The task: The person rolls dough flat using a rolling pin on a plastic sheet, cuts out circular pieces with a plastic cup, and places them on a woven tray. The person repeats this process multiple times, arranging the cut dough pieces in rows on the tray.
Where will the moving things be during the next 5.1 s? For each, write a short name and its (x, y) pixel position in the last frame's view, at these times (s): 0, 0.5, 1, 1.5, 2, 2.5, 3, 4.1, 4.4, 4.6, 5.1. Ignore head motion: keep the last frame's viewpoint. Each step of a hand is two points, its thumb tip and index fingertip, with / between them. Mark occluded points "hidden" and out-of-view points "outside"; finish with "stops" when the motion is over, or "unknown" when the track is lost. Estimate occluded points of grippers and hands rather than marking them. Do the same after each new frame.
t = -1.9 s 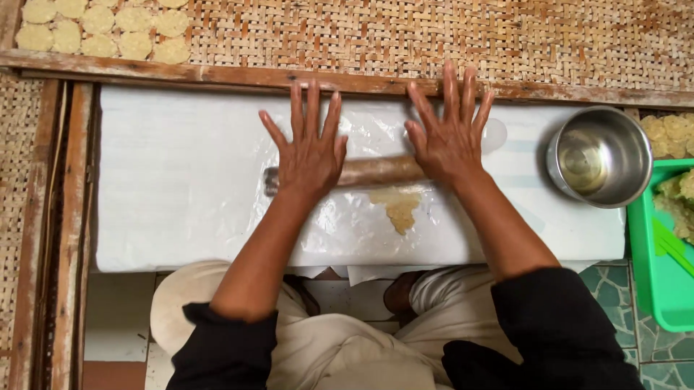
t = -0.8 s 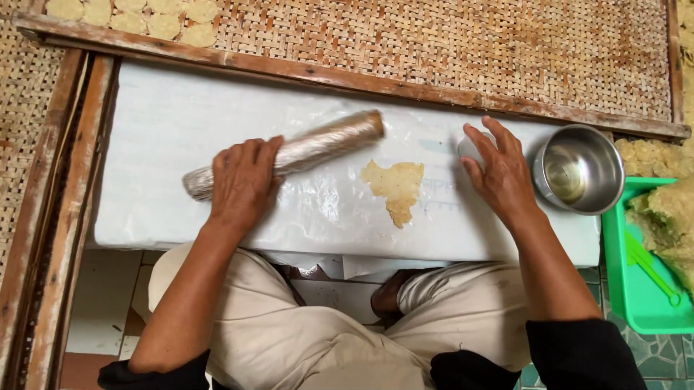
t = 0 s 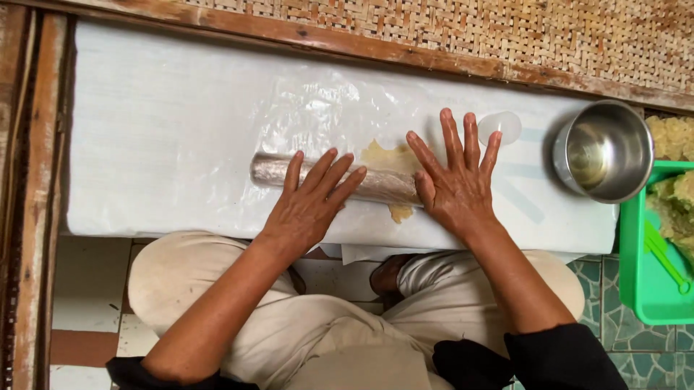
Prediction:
plastic-wrapped wooden rolling pin: (356, 181) (273, 150) (268, 130) (266, 126) (264, 127) (266, 132) (266, 135) stops
small translucent plastic cup: (500, 128) (500, 128) (430, 156) (371, 163) (370, 164) (375, 169) (375, 173) (469, 152) stops
irregular flattened dough piece: (393, 165) (393, 165) (393, 165) (393, 165) (393, 165) (393, 165) (393, 165) (393, 165) (385, 210) (373, 209) (370, 186)
left hand: (340, 205)/(361, 170) (269, 176)/(269, 128) (278, 151)/(270, 105) (279, 149)/(268, 104) (279, 151)/(266, 103) (289, 153)/(264, 105) (298, 153)/(270, 105) (318, 167)/(327, 160) (317, 163)/(325, 155) (319, 162)/(324, 153) (323, 168)/(329, 155)
right hand: (418, 169)/(409, 135) (499, 169)/(497, 134) (437, 178)/(424, 141) (383, 180)/(361, 153) (381, 179)/(362, 154) (384, 185)/(370, 154) (377, 187)/(372, 151) (410, 152)/(400, 143) (368, 168)/(368, 162) (363, 179)/(362, 172) (377, 200)/(376, 194)

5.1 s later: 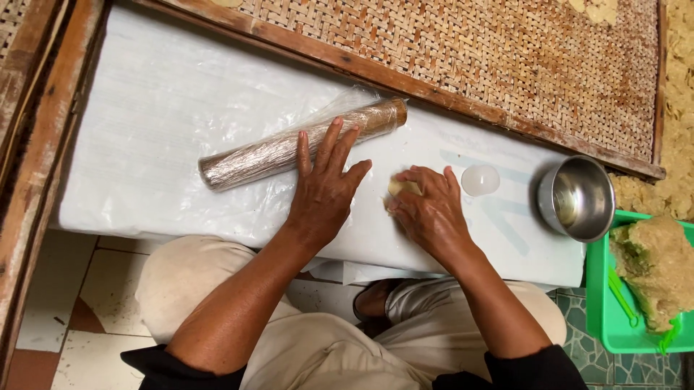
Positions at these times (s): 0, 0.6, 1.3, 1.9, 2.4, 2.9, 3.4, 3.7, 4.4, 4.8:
irregular flattened dough piece: (402, 198) (416, 206) (424, 201) (417, 205) stops
round cut dough disc: (401, 185) (401, 185) (401, 185) (401, 185) (401, 185) (401, 185) (397, 182) (405, 179) (384, 178) (382, 181)
left hand: (353, 178)/(364, 165) (353, 176)/(364, 165) (351, 176)/(365, 164) (347, 175)/(365, 163) (351, 175)/(365, 163) (351, 173)/(364, 162) (347, 162)/(360, 150) (350, 163)/(364, 150) (342, 153)/(365, 145) (345, 155)/(369, 149)
right hand: (394, 214)/(394, 208) (433, 204)/(428, 200) (439, 192)/(443, 193) (457, 198)/(444, 193) (438, 189)/(440, 184) (463, 201)/(451, 187) (388, 197)/(395, 164) (410, 184)/(408, 153) (412, 186)/(409, 157) (401, 179)/(402, 149)

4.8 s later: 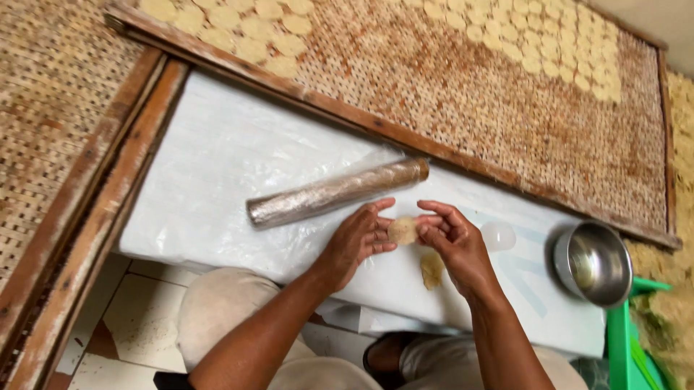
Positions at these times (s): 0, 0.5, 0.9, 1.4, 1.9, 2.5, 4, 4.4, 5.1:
round cut dough disc: (403, 230) (407, 118) outside outside outside outside (365, 6) hidden hidden
left hand: (374, 205)/(392, 201) (360, 197)/(385, 188) (343, 200)/(366, 193) (343, 214)/(366, 208) (344, 215)/(369, 210) (344, 221)/(369, 215) (358, 229)/(364, 212) (338, 203)/(345, 179) (366, 199)/(370, 172)
right hand: (421, 229)/(421, 204) (430, 110)/(422, 99) outside outside outside outside (391, 18)/outside (438, 113)/(428, 107) (485, 243)/(476, 232)

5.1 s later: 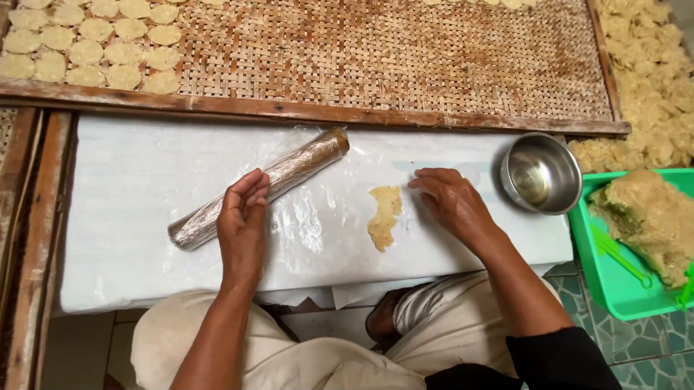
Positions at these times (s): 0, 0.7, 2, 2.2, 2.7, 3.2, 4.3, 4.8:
plastic-wrapped wooden rolling pin: (261, 187) (302, 202) (371, 181) (369, 193) (364, 218) (364, 202) (359, 200) (336, 197)
left hand: (262, 201)/(258, 172) (307, 225)/(304, 181) (368, 158)/(367, 118) (376, 205)/(361, 171) (363, 240)/(359, 202) (363, 189)/(353, 155) (367, 186)/(353, 143) (327, 221)/(329, 185)
right hand: (424, 197)/(412, 189) (443, 197)/(439, 164) (401, 165)/(398, 136) (392, 204)/(392, 165) (402, 238)/(396, 200) (392, 195)/(391, 164) (387, 182)/(392, 145) (464, 197)/(467, 166)

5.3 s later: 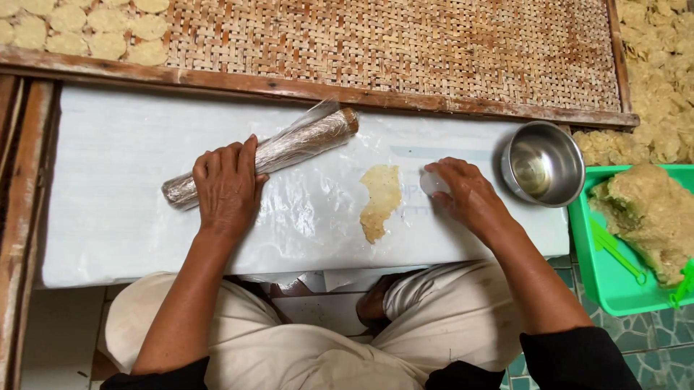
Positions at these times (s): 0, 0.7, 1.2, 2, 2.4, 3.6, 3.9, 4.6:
small translucent plastic cup: (435, 181) (365, 173) (367, 174) (385, 166) (447, 174) (368, 289) hidden hidden
left hand: (264, 175)/(253, 137) (261, 173)/(245, 131) (259, 175)/(243, 133) (266, 179)/(257, 134) (335, 190)/(349, 176) (346, 193)/(350, 181) (347, 194)/(351, 184) (350, 201)/(356, 194)
right hand: (437, 196)/(427, 168) (375, 186)/(358, 164) (375, 189)/(362, 164) (391, 177)/(384, 148) (445, 184)/(443, 156) (369, 252)/(364, 224) (394, 217)/(386, 197) (424, 205)/(412, 191)

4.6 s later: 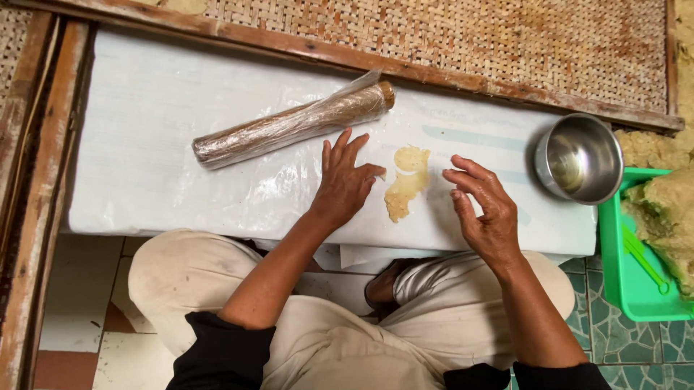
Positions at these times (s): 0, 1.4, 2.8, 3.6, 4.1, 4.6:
irregular flattened dough piece: (404, 191) (406, 192) (449, 161) (436, 165) (429, 168) (436, 158)
left hand: (373, 180)/(380, 173) (390, 201)/(385, 202) (395, 205)/(395, 205) (413, 212)/(408, 206) (415, 198)/(407, 203) (408, 179)/(413, 170)
right hand: (454, 189)/(444, 173) (384, 221)/(398, 191) (480, 153)/(467, 148) (474, 154)/(457, 153) (433, 167)/(419, 159) (420, 171)/(424, 166)

